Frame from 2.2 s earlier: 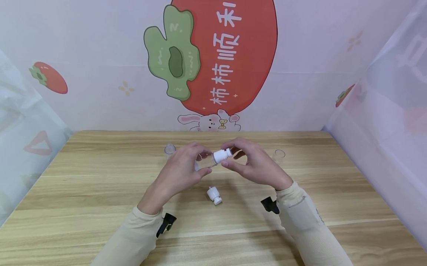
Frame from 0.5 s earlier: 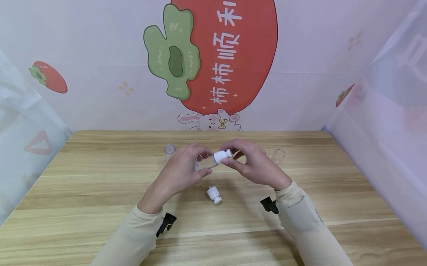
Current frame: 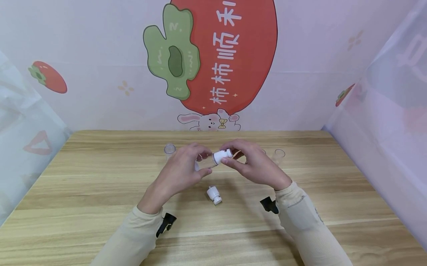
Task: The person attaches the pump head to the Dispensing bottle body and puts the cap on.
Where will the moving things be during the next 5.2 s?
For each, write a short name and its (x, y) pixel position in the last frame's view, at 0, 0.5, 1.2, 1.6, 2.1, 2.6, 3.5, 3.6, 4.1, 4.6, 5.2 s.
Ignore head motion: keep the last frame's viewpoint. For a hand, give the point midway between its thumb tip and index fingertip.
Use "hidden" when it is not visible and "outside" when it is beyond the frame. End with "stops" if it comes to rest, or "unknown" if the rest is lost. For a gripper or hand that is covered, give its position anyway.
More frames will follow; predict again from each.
right hand: (218, 159) (218, 158) (218, 160) (218, 160) (216, 159) (216, 158) (230, 146) (233, 144) (245, 140) (250, 147) (250, 153)

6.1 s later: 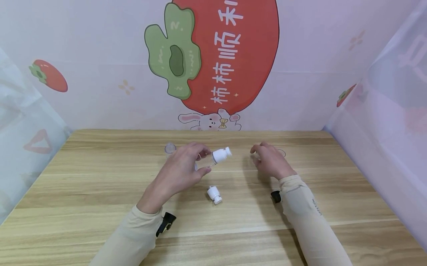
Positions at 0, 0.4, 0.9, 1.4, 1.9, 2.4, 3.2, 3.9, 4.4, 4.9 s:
clear plastic cap: (257, 157) (257, 157) (257, 157) (258, 154) (257, 149) (254, 148) (247, 148) (245, 149) (241, 150) (238, 151)
right hand: (251, 157) (251, 158) (252, 158) (252, 152) (247, 149) (242, 149) (241, 148) (238, 149) (234, 151) (230, 153)

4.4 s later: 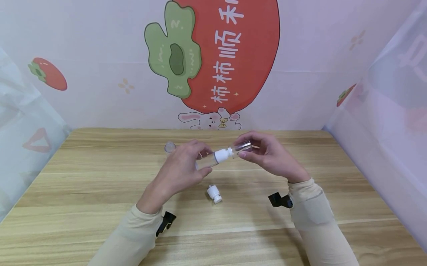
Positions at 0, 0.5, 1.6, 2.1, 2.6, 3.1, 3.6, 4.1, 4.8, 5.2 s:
clear plastic cap: (242, 149) (238, 150) (231, 154) stops
right hand: (234, 151) (230, 152) (223, 157) stops

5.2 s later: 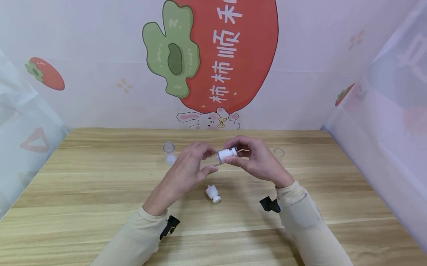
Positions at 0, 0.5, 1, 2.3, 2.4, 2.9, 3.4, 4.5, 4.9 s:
clear bottle body: (210, 161) (207, 161) (206, 160) (195, 159) stops
white pump head: (228, 154) (224, 153) (218, 149) (195, 145) stops
clear plastic cap: (230, 154) (226, 151) (220, 147) (195, 142) stops
left hand: (213, 163) (212, 162) (209, 158) (191, 152) (191, 152) (190, 153) (190, 153) (177, 142) (166, 138)
right hand: (221, 156) (227, 149) (231, 146) (218, 166) (218, 168) (217, 172) (217, 172) (213, 183) (213, 187)

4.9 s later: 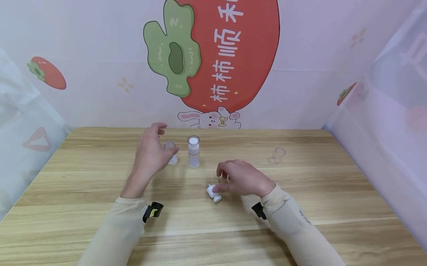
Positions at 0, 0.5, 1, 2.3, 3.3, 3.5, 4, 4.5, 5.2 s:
clear bottle body: (171, 153) (171, 153) (171, 152) (171, 143) (170, 134) (171, 134) (175, 135) (181, 138) (187, 144)
white pump head: (213, 193) (213, 193) (214, 193) (213, 191) (213, 189) (213, 186) (215, 179) (219, 169) (224, 160)
left hand: (167, 137) (167, 145) (168, 151) (170, 139) (171, 132) (172, 132) (176, 134) (182, 138) (187, 144)
right hand: (213, 186) (213, 188) (212, 190) (209, 194) (208, 192) (208, 189) (211, 183) (213, 174) (218, 163)

